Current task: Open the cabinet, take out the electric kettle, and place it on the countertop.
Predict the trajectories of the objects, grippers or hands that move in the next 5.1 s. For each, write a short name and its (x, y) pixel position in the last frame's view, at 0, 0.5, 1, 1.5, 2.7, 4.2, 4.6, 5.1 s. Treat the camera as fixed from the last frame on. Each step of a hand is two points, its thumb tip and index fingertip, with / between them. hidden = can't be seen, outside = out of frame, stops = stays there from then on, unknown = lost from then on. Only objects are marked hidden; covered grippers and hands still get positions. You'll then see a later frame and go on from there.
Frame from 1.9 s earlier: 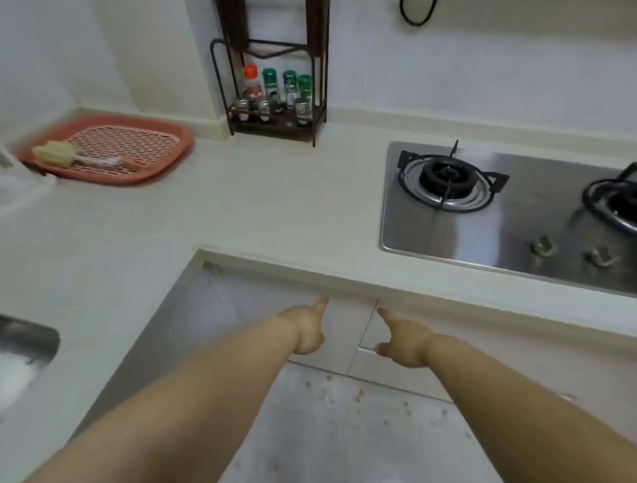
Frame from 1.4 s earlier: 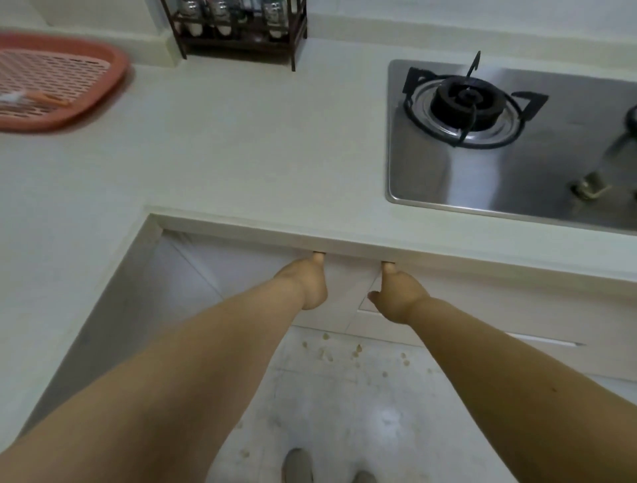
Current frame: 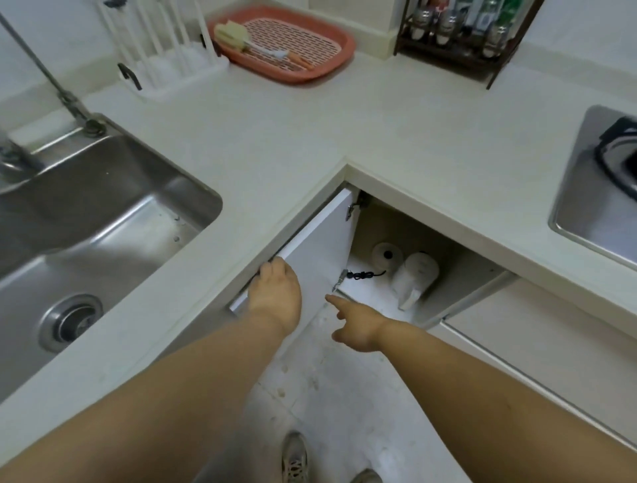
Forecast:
white electric kettle: (414, 277) (414, 277) (414, 277) (414, 277) (382, 285) (520, 72) (541, 57) (554, 59)
left hand: (282, 296)/(280, 261) (360, 298)/(355, 289) (371, 299)/(369, 302) (386, 287)/(386, 286) (368, 283)/(362, 257) (505, 45)/(501, 13) (528, 37)/(523, 4) (549, 47)/(535, 10)
right hand: (334, 332)/(327, 291) (417, 332)/(416, 320) (409, 319)/(417, 312) (405, 296)/(413, 297) (415, 296)/(414, 292) (599, 59)/(613, 56) (620, 42)/(627, 43) outside

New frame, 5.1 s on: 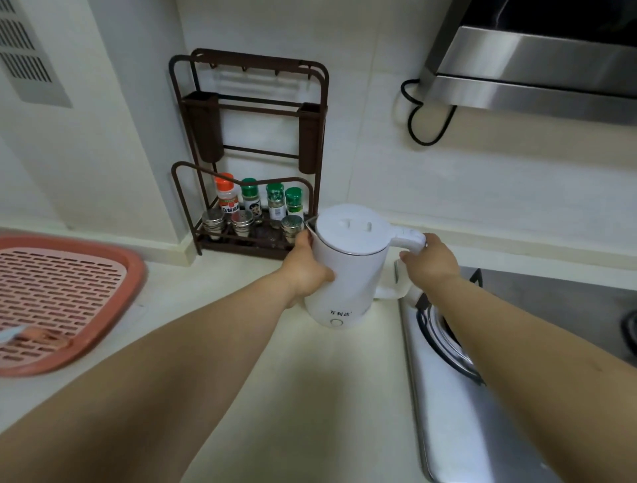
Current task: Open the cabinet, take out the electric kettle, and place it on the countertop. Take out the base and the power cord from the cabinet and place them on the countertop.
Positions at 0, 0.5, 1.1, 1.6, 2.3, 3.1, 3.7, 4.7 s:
round white kettle base: (289, 422) (289, 422) (289, 422) (289, 422) (289, 422) (319, 461) outside outside
black power cord with plug: (269, 482) (269, 482) (269, 482) (269, 482) (275, 470) outside outside outside
left hand: (335, 273)/(310, 230) (343, 329)/(335, 314) outside outside outside/(268, 470) outside outside outside
right hand: (405, 250)/(414, 242) (382, 338)/(383, 345) outside outside outside (308, 477)/outside outside outside

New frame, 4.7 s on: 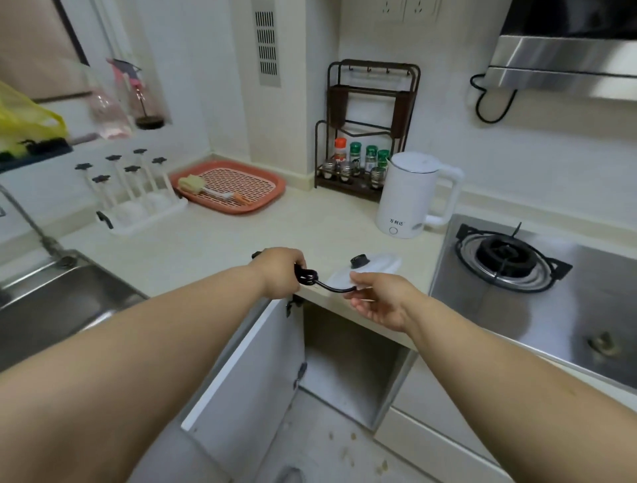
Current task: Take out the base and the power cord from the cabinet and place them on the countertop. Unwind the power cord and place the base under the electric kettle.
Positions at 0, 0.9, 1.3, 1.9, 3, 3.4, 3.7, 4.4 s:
white cabinet door: (254, 388) (254, 388) (254, 388) (254, 388) (312, 380) (335, 365) (333, 347) (354, 351)
round white kettle base: (364, 270) (353, 225) (353, 225) (351, 219) stops
black power cord with plug: (306, 277) (312, 230) (316, 234) (308, 233) stops
left hand: (293, 281)/(302, 274) (317, 226)/(308, 228) (320, 232)/(314, 227) (282, 316)/(275, 306) (312, 383)/(316, 383) (353, 361)/(351, 342) (359, 351)/(360, 318) (341, 277)/(341, 271)
right hand: (347, 278)/(350, 286) (344, 231)/(345, 233) (347, 236)/(357, 231) (326, 310)/(324, 314) (331, 416)/(334, 409) (397, 370)/(409, 378) (385, 361)/(397, 348) (382, 289)/(379, 297)

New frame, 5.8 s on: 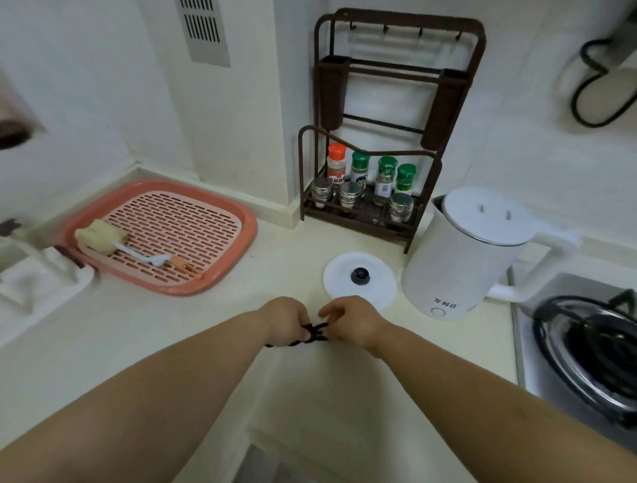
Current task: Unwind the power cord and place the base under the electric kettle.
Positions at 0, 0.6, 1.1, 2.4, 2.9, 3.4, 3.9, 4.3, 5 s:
white electric kettle: (465, 253) (465, 253) (465, 253) (465, 253) (465, 253) (465, 253) (465, 253) (460, 253) (476, 274)
round white kettle base: (359, 280) (359, 280) (359, 280) (359, 280) (365, 287) (369, 298) (399, 339) (432, 364) (432, 364)
black power cord with plug: (314, 333) (303, 332) (312, 279) (308, 326) (313, 267) stops
black cable tie strap: (310, 333) (311, 324) (309, 291) (279, 277) (272, 279) stops
left hand: (307, 334)/(305, 335) (304, 314)/(304, 326) (295, 292)/(306, 290) (270, 282)/(271, 286) (348, 293)/(332, 282) (351, 303)/(339, 289) (383, 324)/(379, 299) (433, 279)/(419, 234) (472, 282)/(450, 214)
right hand: (326, 332)/(320, 316) (323, 329)/(316, 329) (320, 291)/(314, 283) (328, 340)/(324, 327) (389, 308)/(385, 293) (404, 312)/(403, 290) (453, 358)/(446, 363) (535, 293)/(564, 266) (573, 252)/(555, 267)

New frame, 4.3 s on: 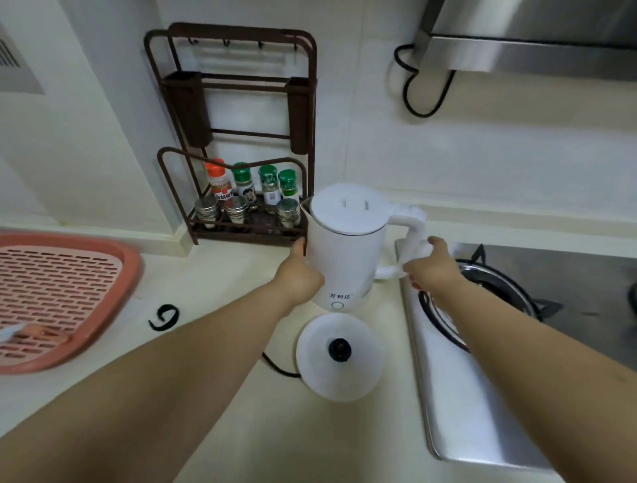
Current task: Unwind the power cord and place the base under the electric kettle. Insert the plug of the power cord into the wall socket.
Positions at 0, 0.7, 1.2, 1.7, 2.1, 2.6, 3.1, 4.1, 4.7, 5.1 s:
white electric kettle: (344, 246) (351, 268) (352, 332) (354, 332) (352, 329) (366, 266) (372, 207) (367, 192) stops
black power cord with plug: (277, 368) (277, 368) (277, 368) (277, 368) (277, 368) (277, 368) (277, 368) (277, 368) (267, 260) (266, 262)
left hand: (320, 277)/(304, 236) (337, 276)/(310, 216) (342, 353)/(299, 274) (345, 360)/(296, 286) (348, 360)/(300, 302) (360, 288)/(319, 249) (367, 227)/(339, 200) (269, 238)/(271, 245) (273, 278)/(262, 249) (258, 242)/(250, 240)
right hand: (408, 267)/(427, 237) (415, 229)/(409, 243) (432, 300)/(425, 301) (432, 311)/(424, 294) (367, 375)/(383, 316) (373, 300)/(389, 256) (377, 234)/(393, 205) (313, 246)/(306, 246) (297, 255)/(280, 246) (322, 228)/(308, 215)

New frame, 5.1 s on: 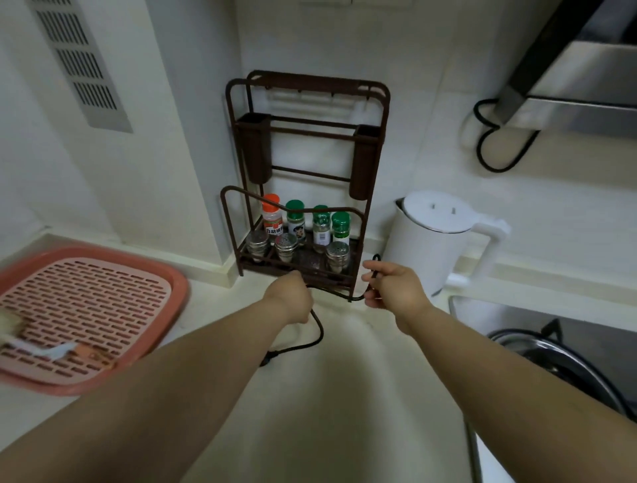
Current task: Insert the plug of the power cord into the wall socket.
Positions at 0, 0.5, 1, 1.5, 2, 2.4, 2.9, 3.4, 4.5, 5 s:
black power cord with plug: (317, 319) (356, 219) (398, 165) (406, 138) (418, 80) (408, 70) (408, 76) (422, 79) (389, 79) (387, 77)
left hand: (306, 288)/(297, 284) (352, 204)/(359, 205) (371, 181)/(364, 165) (378, 103)/(384, 108) (374, 83)/(375, 82) (402, 4)/(399, 8) (392, 11)/outside outside outside outside
right hand: (376, 282)/(362, 266) (347, 268)/(342, 246) (407, 167)/(394, 164) (403, 146)/(401, 136) (423, 89)/(419, 102) (415, 83)/(409, 75) (398, 38)/(388, 41) (417, 27)/(410, 28) (380, 19)/(370, 28) (384, 13)/(371, 22)

